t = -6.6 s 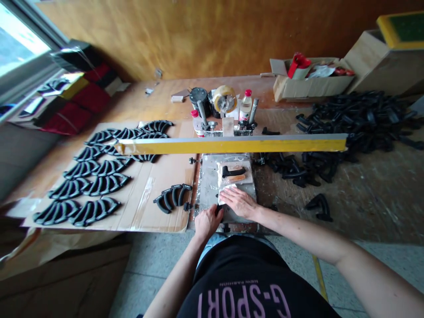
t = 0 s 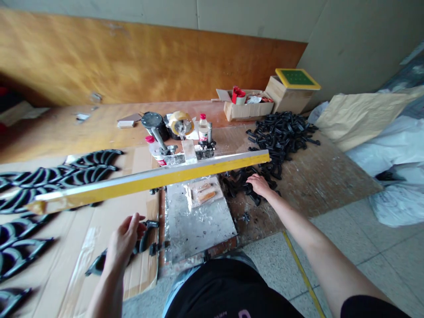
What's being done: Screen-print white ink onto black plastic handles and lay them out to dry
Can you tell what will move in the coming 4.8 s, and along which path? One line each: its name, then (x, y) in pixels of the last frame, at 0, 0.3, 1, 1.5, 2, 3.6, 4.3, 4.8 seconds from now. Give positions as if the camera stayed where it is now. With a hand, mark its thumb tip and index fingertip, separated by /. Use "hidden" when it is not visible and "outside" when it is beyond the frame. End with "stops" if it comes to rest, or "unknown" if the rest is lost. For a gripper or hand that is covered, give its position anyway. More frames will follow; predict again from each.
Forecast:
aluminium screen-printing frame with yellow edge: (162, 178) (162, 178) (192, 168) (199, 213) (200, 212) (192, 172) (182, 173) (182, 173)
small ink-covered squeegee: (189, 150) (189, 150) (189, 150) (189, 150) (189, 175) (174, 155) stops
black plastic handle: (250, 186) (253, 186) (198, 193) hidden hidden (201, 191) (85, 295) (86, 286)
black plastic handle: hidden hidden hidden hidden hidden hidden (234, 181) (202, 192)
left hand: (141, 214)/(146, 218) (131, 217)/(137, 222) (113, 175)/(134, 174) (156, 216)/(162, 210) (167, 220)/(165, 211) (125, 179)/(141, 172) (99, 281)/(113, 283) (111, 228)/(119, 236)
right hand: (254, 183)/(247, 183) (258, 183)/(253, 182) (205, 196)/(197, 194) (226, 160)/(223, 155) (199, 175)/(198, 173) (214, 183)/(212, 177) (237, 181)/(231, 182) (207, 195)/(204, 193)

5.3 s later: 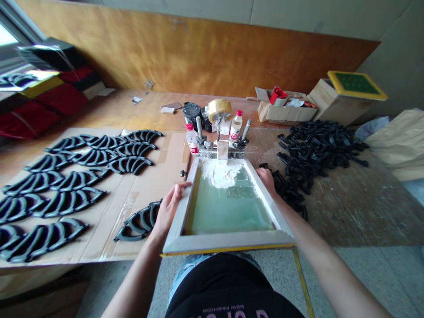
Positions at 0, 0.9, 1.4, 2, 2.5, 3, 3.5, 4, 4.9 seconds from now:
aluminium screen-printing frame with yellow edge: (227, 203) (223, 203) (228, 198) (258, 152) stops
small ink-covered squeegee: (223, 151) (221, 188) (224, 144) stops
black plastic handle: (132, 229) (132, 229) (132, 229) (132, 229) (132, 229) (132, 229) (132, 229) (132, 229) (128, 211)
black plastic handle: (125, 236) (125, 236) (125, 236) (125, 236) (125, 236) (125, 236) (105, 220) (106, 216) (108, 215)
black plastic handle: hidden hidden hidden (202, 198) (118, 251) (103, 226) (96, 224) (98, 219) (99, 220)
nested bunch of black plastic handles: (149, 217) (149, 217) (149, 217) (149, 217) (141, 215) (130, 210) (129, 209) (131, 209) (133, 208)
left hand: (183, 186)/(191, 185) (193, 201)/(192, 196) (175, 183)/(188, 183) (198, 205)/(207, 206) (116, 249)/(134, 254) (107, 228)/(115, 236) (118, 226)/(121, 220) (119, 221)/(122, 217) (141, 220)/(132, 214)
right hand: (254, 171)/(249, 171) (226, 189)/(223, 190) (244, 147)/(244, 140) (212, 202)/(210, 200) (143, 228)/(147, 221) (134, 224)/(138, 215) (135, 224)/(139, 216) (133, 225)/(139, 217) (136, 221)/(133, 217)

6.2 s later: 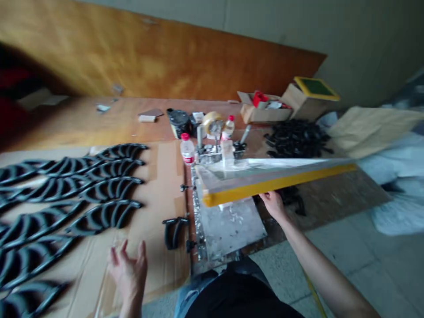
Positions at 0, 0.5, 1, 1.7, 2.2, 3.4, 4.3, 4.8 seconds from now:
aluminium screen-printing frame with yellow edge: (275, 178) (275, 178) (275, 178) (261, 203) (254, 213) (239, 214) (203, 179) (203, 179)
small ink-covered squeegee: (228, 154) (228, 154) (228, 154) (228, 154) (228, 154) (238, 174) (248, 155) (248, 155)
black plastic handle: hidden (290, 192) (284, 185) (231, 194) hidden hidden (177, 224) (187, 241)
black plastic handle: hidden hidden hidden hidden hidden hidden (269, 187) (251, 190)
right hand: (261, 193)/(259, 190) (288, 195)/(287, 193) (274, 187)/(273, 182) (230, 201)/(223, 193) (257, 173)/(252, 169) (233, 180)/(228, 171) (263, 190)/(257, 190) (247, 194)/(245, 190)

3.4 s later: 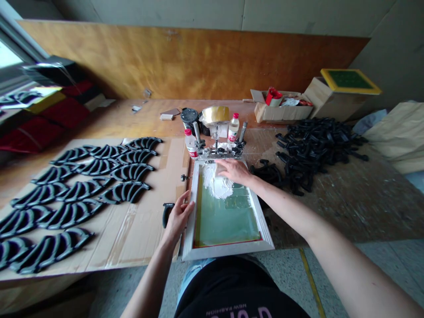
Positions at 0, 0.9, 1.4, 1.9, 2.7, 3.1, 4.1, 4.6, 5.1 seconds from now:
aluminium screen-printing frame with yellow edge: (224, 208) (198, 172) (198, 172) (225, 207) (225, 204) (225, 207) (219, 167) (219, 167) (225, 207)
small ink-covered squeegee: (221, 168) (223, 149) (223, 149) (223, 149) (222, 186) (222, 162) (226, 150) stops
black plastic handle: hidden (165, 207) (157, 219) stops
black plastic handle: hidden (256, 186) (235, 186) hidden hidden hidden (146, 222) stops
black plastic handle: hidden hidden hidden hidden hidden hidden (255, 198) (226, 189) hidden
left hand: (194, 201)/(190, 194) (175, 208)/(177, 216) (167, 178)/(174, 186) (187, 194)/(192, 190) (197, 204)/(192, 196) (193, 199)/(190, 192) (156, 219)/(161, 228) (166, 185)/(170, 190) (186, 191)/(192, 189)
right hand: (221, 174)/(217, 165) (257, 190)/(250, 188) (239, 191)/(237, 186) (250, 173)/(246, 169) (227, 189)/(225, 191) (222, 167)/(217, 155) (253, 200)/(248, 202) (230, 194)/(227, 191) (249, 177)/(243, 175)

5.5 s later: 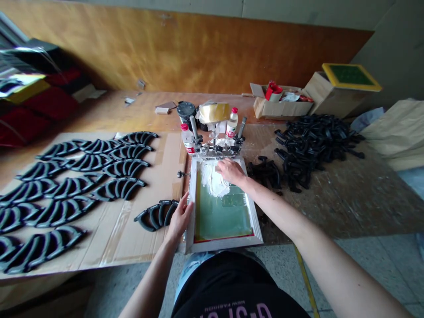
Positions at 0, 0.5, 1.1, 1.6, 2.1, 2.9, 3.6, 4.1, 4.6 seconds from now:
aluminium screen-printing frame with yellow edge: (222, 201) (222, 201) (226, 183) (254, 156) stops
small ink-covered squeegee: (219, 170) (219, 190) (218, 143) stops
black plastic handle: (152, 217) (152, 217) (152, 217) (152, 217) (152, 217) (137, 212) (137, 209) (103, 214) (109, 215)
black plastic handle: (143, 222) (143, 222) (143, 222) (143, 222) (143, 222) (126, 219) (127, 214) (89, 220) (98, 220)
black plastic handle: hidden hidden hidden (195, 198) (123, 233) (109, 228) (113, 222) (77, 229) (87, 228)
black plastic handle: (170, 210) (170, 210) (170, 210) (170, 210) (167, 206) (163, 201) (152, 205) (123, 211) (126, 209)
left hand: (193, 203)/(188, 193) (193, 203)/(188, 194) (164, 171)/(182, 170) (193, 199)/(201, 203) (131, 228)/(138, 236) (149, 217)/(149, 212) (158, 217)/(149, 213) (124, 216)/(104, 215) (164, 207)/(150, 200)
right hand: (219, 172)/(218, 172) (223, 190)/(219, 191) (246, 151)/(244, 150) (207, 201)/(206, 199) (159, 221)/(166, 214) (158, 215)/(162, 209) (160, 217)/(156, 214) (164, 222)/(158, 218) (255, 185)/(249, 183)

